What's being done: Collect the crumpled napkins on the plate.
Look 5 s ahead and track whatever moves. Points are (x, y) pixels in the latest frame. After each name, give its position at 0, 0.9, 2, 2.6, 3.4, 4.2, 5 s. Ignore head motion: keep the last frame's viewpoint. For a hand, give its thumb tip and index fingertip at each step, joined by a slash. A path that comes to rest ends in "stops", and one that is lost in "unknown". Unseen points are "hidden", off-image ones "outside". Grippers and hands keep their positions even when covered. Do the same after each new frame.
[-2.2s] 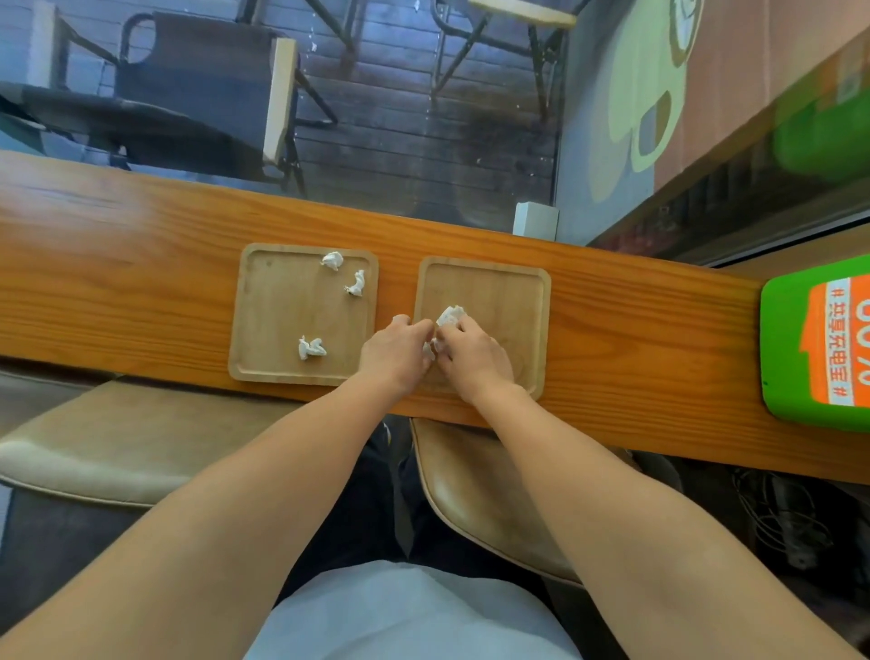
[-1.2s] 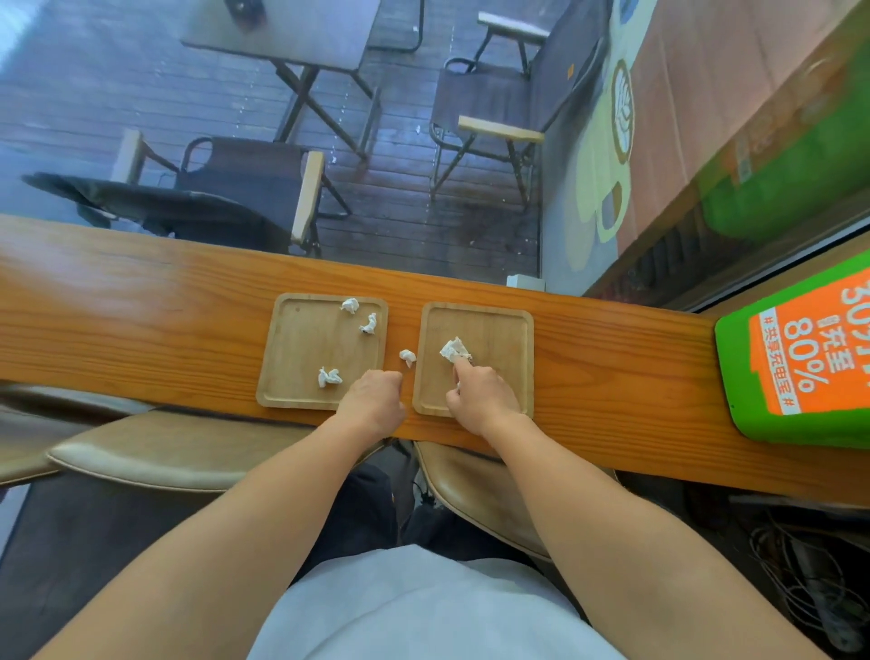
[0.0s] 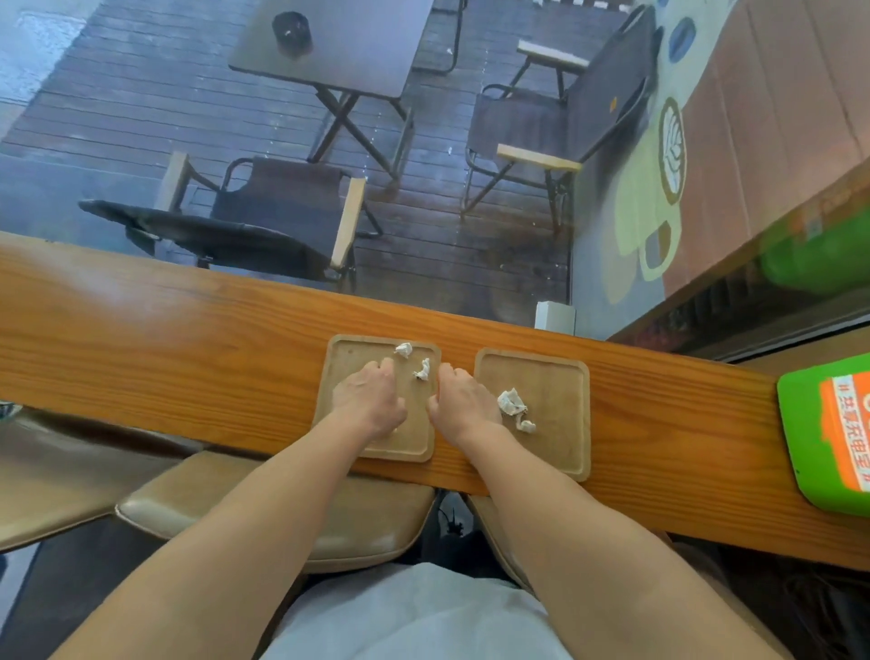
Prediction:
crumpled white napkin: (384, 424) (384, 424) (384, 424) (384, 424) (384, 424) (391, 428) (420, 440)
left hand: (398, 393)/(390, 382) (406, 354)/(401, 343) (436, 443)/(420, 461) (432, 453)/(418, 470) (386, 419)/(371, 406) (395, 427)/(386, 427) (425, 440)/(423, 435)
right hand: (435, 393)/(440, 387) (412, 375)/(417, 369) (482, 443)/(476, 445) (487, 440)/(493, 450) (451, 411)/(463, 401) (443, 428)/(456, 423) (480, 431)/(486, 444)

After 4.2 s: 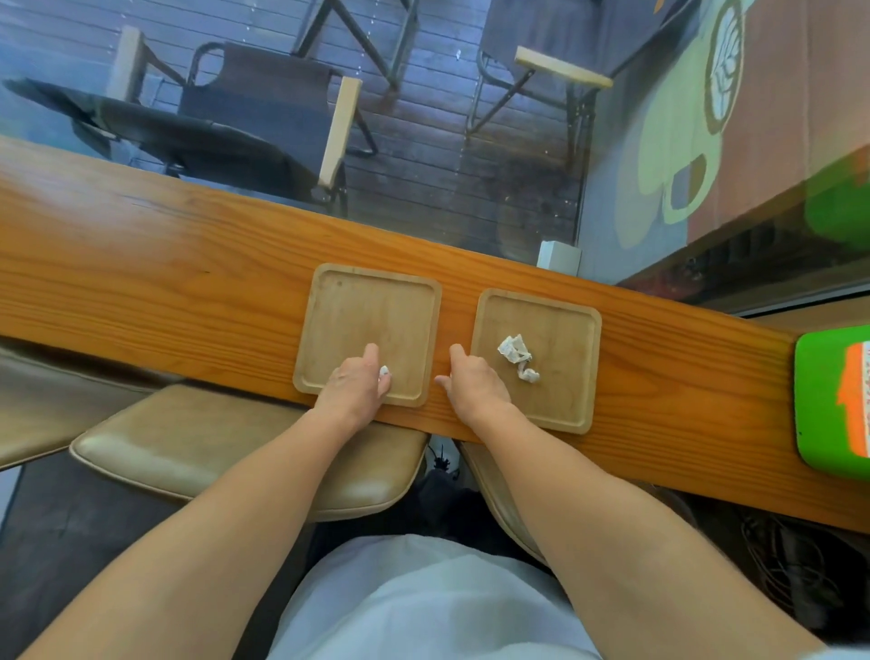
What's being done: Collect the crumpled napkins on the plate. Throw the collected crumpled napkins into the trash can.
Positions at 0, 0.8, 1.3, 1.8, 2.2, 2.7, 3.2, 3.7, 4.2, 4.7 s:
crumpled white napkin: (383, 372) (414, 387) hidden hidden hidden hidden hidden hidden hidden hidden
large crumpled white napkin: (514, 350) (514, 350) (514, 350) (514, 350) (523, 355) (511, 352) (514, 385) hidden hidden hidden
left hand: (388, 371)/(378, 370) (420, 386)/(418, 381) (502, 405)/(483, 408) (523, 375)/(513, 366) (523, 360)/(525, 342) (526, 360)/(500, 361) (511, 394)/(492, 407) (540, 430)/(508, 460) (516, 516)/(479, 521) outside
right hand: (439, 374)/(454, 369) (481, 380)/(487, 394) (574, 421)/(563, 418) (547, 392)/(560, 394) (518, 374)/(535, 376) (530, 370)/(533, 381) (555, 404)/(544, 410) (561, 439)/(550, 438) (552, 516)/(539, 507) outside

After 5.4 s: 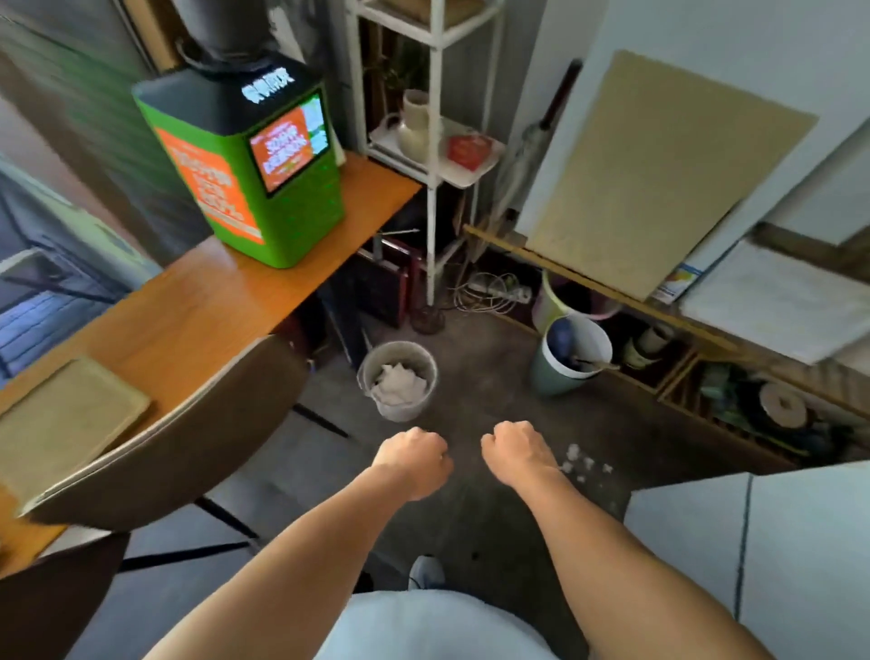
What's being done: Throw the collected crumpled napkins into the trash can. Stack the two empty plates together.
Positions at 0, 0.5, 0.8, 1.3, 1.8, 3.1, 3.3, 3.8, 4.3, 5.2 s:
wooden tray: (61, 425) (61, 425) (61, 425) (61, 425) (61, 425) (61, 425) (61, 425) (61, 425) (61, 425) (79, 426)
left hand: (447, 455)/(437, 461) (400, 346)/(396, 360) (406, 336)/(400, 347) (394, 367)/(390, 375) (396, 381)/(389, 377) (84, 381)/(83, 382) (1, 460)/(6, 472) outside outside/(4, 457) (22, 456)/(6, 490)
right hand: (490, 432)/(496, 439) (439, 349)/(444, 363) (424, 335)/(427, 346) (405, 364)/(408, 363) (399, 379)/(404, 370) (178, 335)/(188, 335) (76, 404)/(84, 400) (56, 386)/(70, 385) (76, 383)/(82, 381) (100, 396)/(131, 376)

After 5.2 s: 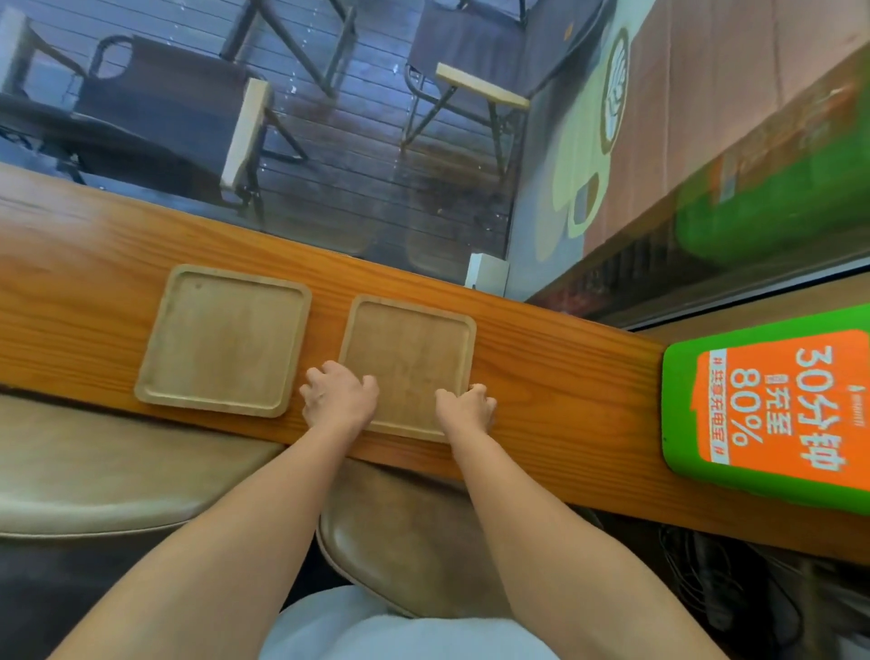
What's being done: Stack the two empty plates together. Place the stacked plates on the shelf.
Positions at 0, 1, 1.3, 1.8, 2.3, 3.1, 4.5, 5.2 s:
wooden tray: (406, 367) (396, 388) (321, 354) (234, 331) (235, 343) (234, 339) (241, 336) (443, 460)
wooden tray: (224, 340) (224, 340) (224, 340) (224, 340) (224, 340) (224, 340) (217, 410) (374, 517)
left hand: (366, 375)/(332, 372) (334, 363)/(325, 392) (248, 327)/(248, 358) (158, 300)/(166, 337) (167, 322)/(171, 355) (167, 322)/(156, 352) (166, 301)/(175, 319) (360, 378)/(351, 385)
right hand: (445, 393)/(473, 388) (461, 387)/(465, 405) (386, 350)/(396, 373) (291, 327)/(311, 355) (287, 341)/(308, 365) (289, 361)/(309, 368) (291, 362)/(315, 372) (513, 565)/(522, 547)

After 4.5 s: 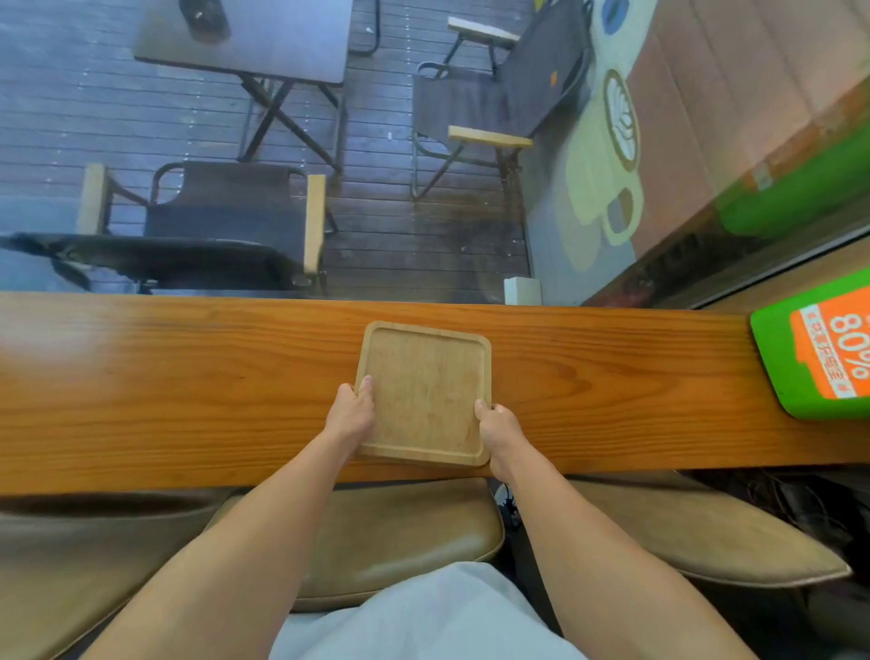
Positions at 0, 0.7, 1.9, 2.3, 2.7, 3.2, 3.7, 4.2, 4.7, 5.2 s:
wooden tray: (424, 392) (708, 439) outside outside outside outside outside outside outside outside
wooden tray: (421, 461) (707, 582) outside outside outside outside outside outside outside outside
left hand: (367, 376)/(361, 392) (647, 384)/(610, 396) outside outside outside outside outside outside outside outside
right hand: (480, 402)/(487, 408) (801, 497)/(775, 491) outside outside outside outside outside outside outside outside

